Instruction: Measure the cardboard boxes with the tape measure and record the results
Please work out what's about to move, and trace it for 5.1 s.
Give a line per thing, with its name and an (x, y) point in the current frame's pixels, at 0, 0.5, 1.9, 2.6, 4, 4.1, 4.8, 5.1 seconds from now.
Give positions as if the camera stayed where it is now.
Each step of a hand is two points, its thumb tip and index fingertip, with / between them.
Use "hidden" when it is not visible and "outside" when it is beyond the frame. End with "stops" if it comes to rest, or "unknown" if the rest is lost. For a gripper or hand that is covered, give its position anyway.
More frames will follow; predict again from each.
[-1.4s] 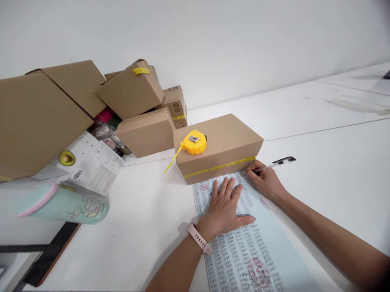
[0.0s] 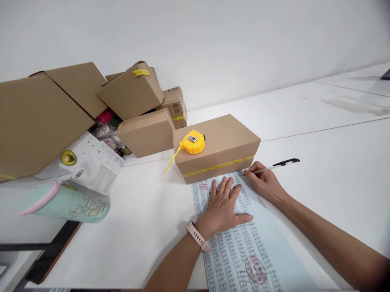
yellow tape measure: (193, 142) (193, 142) (158, 147) (162, 146) (219, 173) (220, 173) (235, 181) (176, 197)
black and clear pen: (272, 166) (254, 205) (252, 211) stops
right hand: (244, 171)/(249, 175) (252, 183)/(233, 180) (246, 119)/(245, 131) (239, 124)/(247, 132) (215, 119)/(210, 120) (212, 120)/(207, 121) (207, 122)/(201, 121) (270, 116)/(257, 118)

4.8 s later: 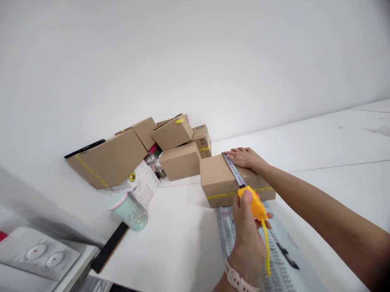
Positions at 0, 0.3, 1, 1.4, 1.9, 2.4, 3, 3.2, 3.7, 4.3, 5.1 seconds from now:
yellow tape measure: (253, 204) (204, 212) (197, 195) (224, 219) (237, 220) (198, 201) (189, 200) (205, 217) (235, 232) (244, 240) (239, 235)
cardboard box with yellow tape stripe: (236, 179) (236, 179) (238, 179) (231, 174) (231, 170) (224, 170) (230, 181) (228, 177) (226, 170) stops
left hand: (244, 190)/(251, 194) (205, 209)/(200, 199) (198, 194)/(198, 189) (227, 220)/(221, 204) (240, 217)/(231, 203) (200, 197)/(194, 192) (189, 197)/(188, 191) (206, 223)/(199, 203) (234, 232)/(231, 215) (247, 242)/(235, 219) (236, 228)/(240, 224)
right hand: (228, 154)/(224, 152) (283, 150)/(274, 151) (257, 160)/(260, 152) (248, 152)/(244, 155) (241, 140)/(241, 149) (254, 150)/(246, 150) (245, 153)/(248, 159) (240, 150)/(246, 158) (234, 148)/(223, 144) (236, 150)/(222, 150) (237, 149)/(222, 150)

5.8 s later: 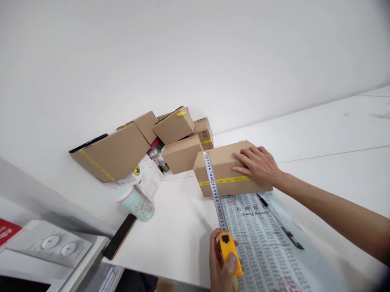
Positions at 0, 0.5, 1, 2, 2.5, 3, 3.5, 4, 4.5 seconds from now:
yellow tape measure: (230, 252) (250, 268) (278, 282) (219, 159) stops
black and clear pen: (280, 221) (280, 221) (280, 221) (366, 223) (310, 195) (295, 182) stops
left hand: (229, 248)/(221, 230) (258, 286)/(234, 241) outside/(246, 229) (263, 202)/(266, 193) (281, 229)/(271, 202) (281, 228)/(270, 203) unknown
right hand: (235, 167)/(235, 156) (271, 152)/(259, 151) (314, 214)/(302, 209) (337, 210)/(331, 203) (276, 189)/(279, 194) (268, 184)/(278, 191) stops

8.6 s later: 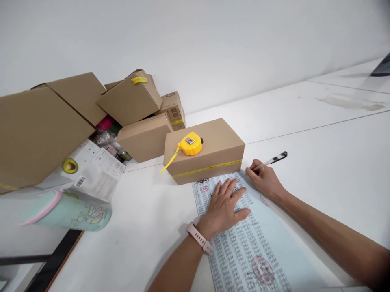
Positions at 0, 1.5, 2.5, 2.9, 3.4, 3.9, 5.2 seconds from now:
yellow tape measure: (191, 144) (204, 172) (166, 153) (157, 148) (196, 211) (196, 171) hidden
black and clear pen: (267, 163) (246, 192) stops
right hand: (247, 169)/(254, 173) (271, 158)/(259, 177) (226, 129)/(230, 135) (226, 129)/(231, 136) (211, 107)/(212, 117) (201, 124)/(205, 134) (196, 123)/(200, 126)

